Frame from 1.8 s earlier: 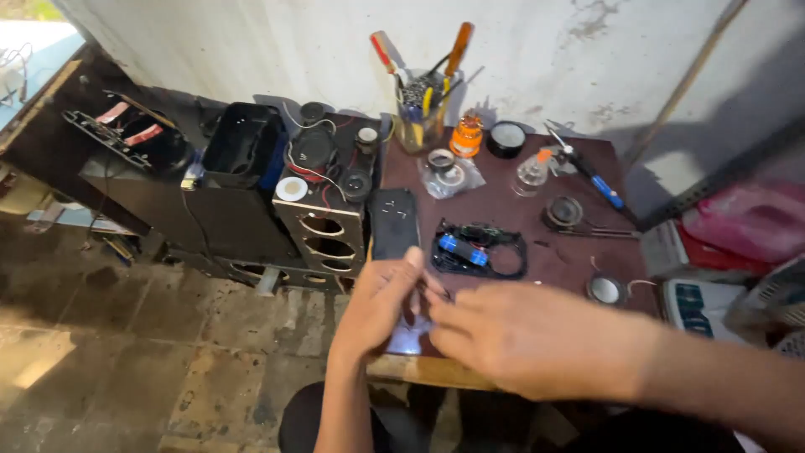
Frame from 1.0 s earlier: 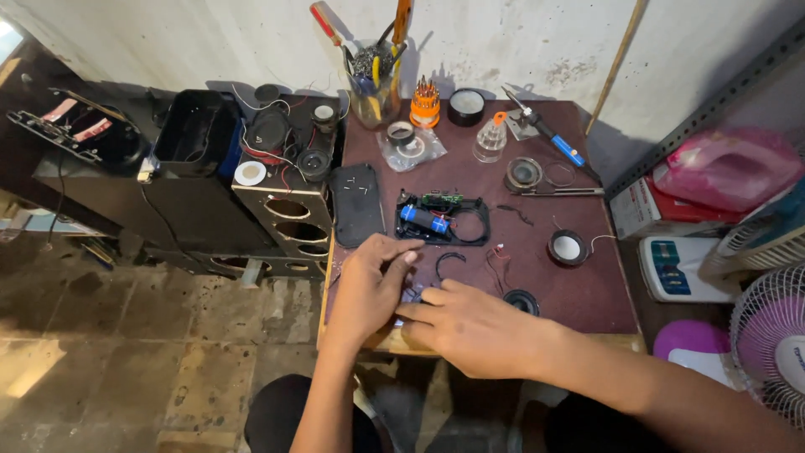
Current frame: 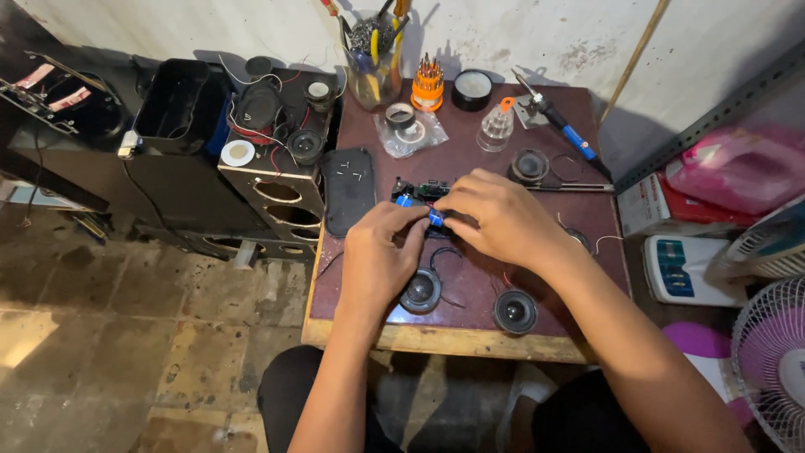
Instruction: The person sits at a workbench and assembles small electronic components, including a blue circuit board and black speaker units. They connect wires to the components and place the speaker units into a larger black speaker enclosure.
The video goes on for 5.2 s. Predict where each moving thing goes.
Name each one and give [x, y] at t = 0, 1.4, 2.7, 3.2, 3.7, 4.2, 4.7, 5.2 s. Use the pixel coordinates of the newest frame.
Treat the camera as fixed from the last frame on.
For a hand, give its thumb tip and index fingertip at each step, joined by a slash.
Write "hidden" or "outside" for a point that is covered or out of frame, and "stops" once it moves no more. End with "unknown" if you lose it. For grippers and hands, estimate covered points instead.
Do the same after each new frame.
left hand: [425, 221]/[428, 209] [425, 222]/[429, 216] [423, 224]/[423, 218] [419, 220]/[417, 215] [413, 218]/[410, 206] [419, 217]/[417, 206] stops
right hand: [446, 220]/[443, 209] [438, 213]/[432, 209] [619, 295]/[592, 258] [436, 215]/[432, 205] [433, 207]/[427, 205] [433, 207]/[424, 205] [432, 207]/[424, 205] [462, 275]/[464, 270]

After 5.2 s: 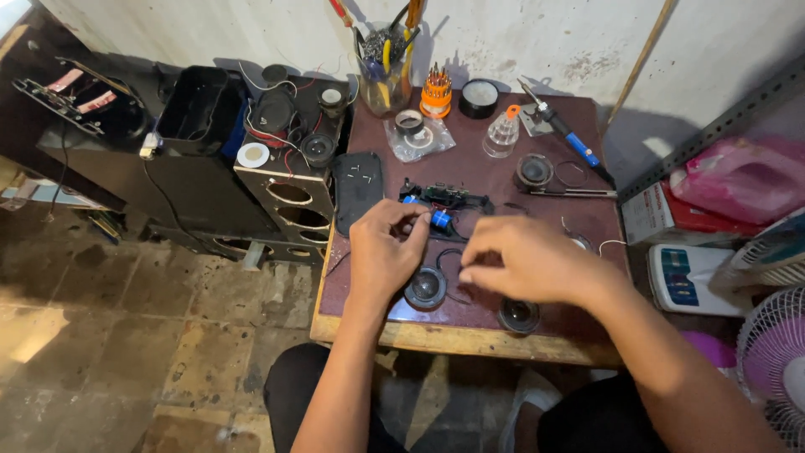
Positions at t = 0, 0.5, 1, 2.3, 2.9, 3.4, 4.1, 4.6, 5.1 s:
small round speaker with glossy cone and black wires: [425, 287] [424, 286] [430, 276] [447, 266] stops
right hand: [469, 274]/[471, 268] [469, 290]/[473, 285] [463, 238]/[464, 225] [460, 223]/[456, 203] stops

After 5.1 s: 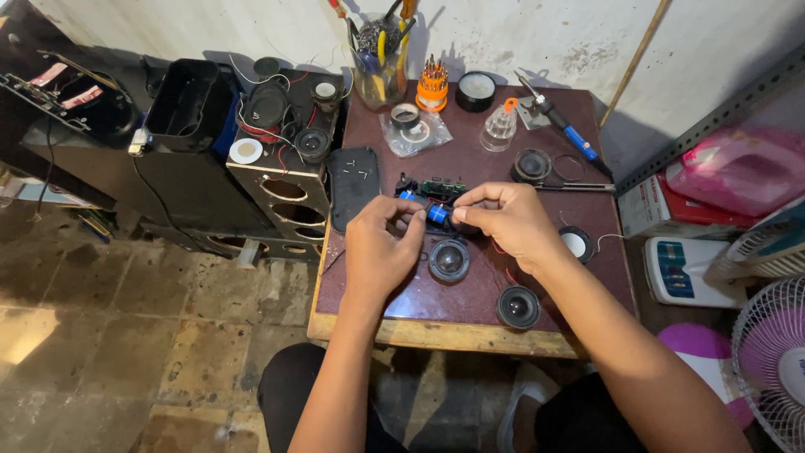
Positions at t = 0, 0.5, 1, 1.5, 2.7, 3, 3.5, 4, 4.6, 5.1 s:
small round speaker with glossy cone and black wires: [448, 259] [448, 260] [441, 274] [439, 276] [369, 116] [287, 30] hidden hidden hidden hidden
left hand: [418, 215]/[420, 212] [417, 214]/[418, 209] [406, 232]/[405, 213] [418, 232]/[418, 223] [270, 206]/[267, 185] [257, 208]/[250, 187] [262, 207]/[259, 187] [275, 202]/[278, 190] [310, 199]/[311, 189] [302, 197]/[303, 186]
right hand: [456, 217]/[455, 204] [459, 218]/[456, 197] [470, 243]/[464, 216] [464, 259]/[452, 239] [355, 146]/[358, 98] [271, 55]/[293, 31] [297, 65]/[295, 54] [299, 73]/[297, 69] [276, 76]/[292, 84] [274, 86]/[285, 89]

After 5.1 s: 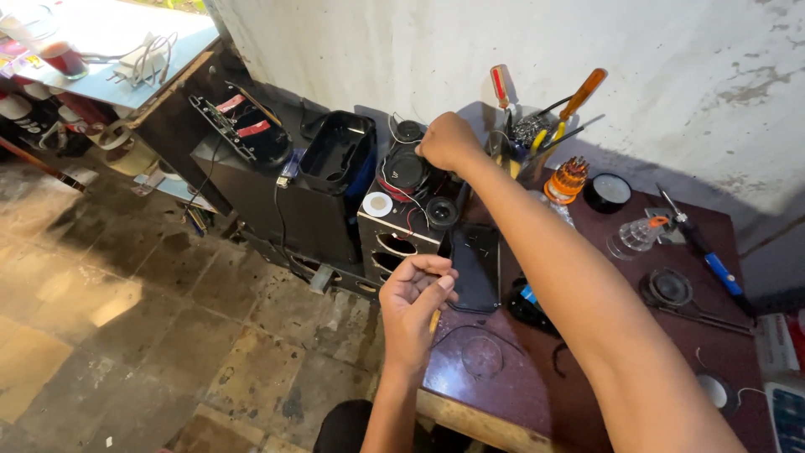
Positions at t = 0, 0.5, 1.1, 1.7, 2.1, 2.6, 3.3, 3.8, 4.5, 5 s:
round matte black speaker with white wires: [405, 169] [408, 164] [410, 129] [540, 316] [573, 422] [568, 418] [583, 426] [591, 434] [580, 432] [574, 433]
left hand: [449, 277]/[449, 265] [450, 275]/[448, 262] [452, 276]/[452, 265] [453, 284]/[451, 267] [549, 409]/[568, 384] [564, 374]/[580, 370] [567, 356]/[586, 360] [577, 367]/[597, 373] [560, 368]/[552, 382] [579, 384]/[570, 361]
right hand: [416, 150]/[428, 157] [423, 127]/[422, 133] [421, 109]/[425, 117] [566, 297]/[554, 298] [587, 403]/[579, 397] [597, 386]/[588, 386] [603, 387]/[607, 383] [597, 384]/[595, 368] [602, 408]/[592, 400] [605, 408]/[595, 399]

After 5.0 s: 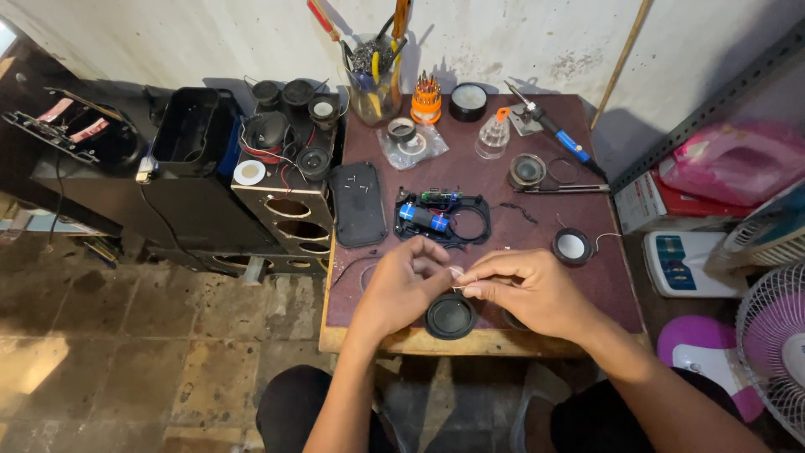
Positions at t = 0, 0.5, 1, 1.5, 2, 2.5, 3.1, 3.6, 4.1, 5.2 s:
round matte black speaker with white wires: [450, 316] [450, 315] [450, 304] stops
left hand: [453, 275]/[447, 259] [455, 262]/[463, 255] [435, 245]/[440, 234] [430, 238]/[436, 228] [431, 240]/[428, 229] [434, 239]/[435, 228] stops
right hand: [466, 285]/[458, 281] [472, 271]/[464, 268] [482, 234]/[472, 222] [473, 219]/[466, 207] [477, 215]/[464, 205] [473, 216]/[460, 205] [470, 218]/[460, 204] [470, 219]/[460, 206] [466, 219]/[459, 208] [463, 219]/[461, 214]

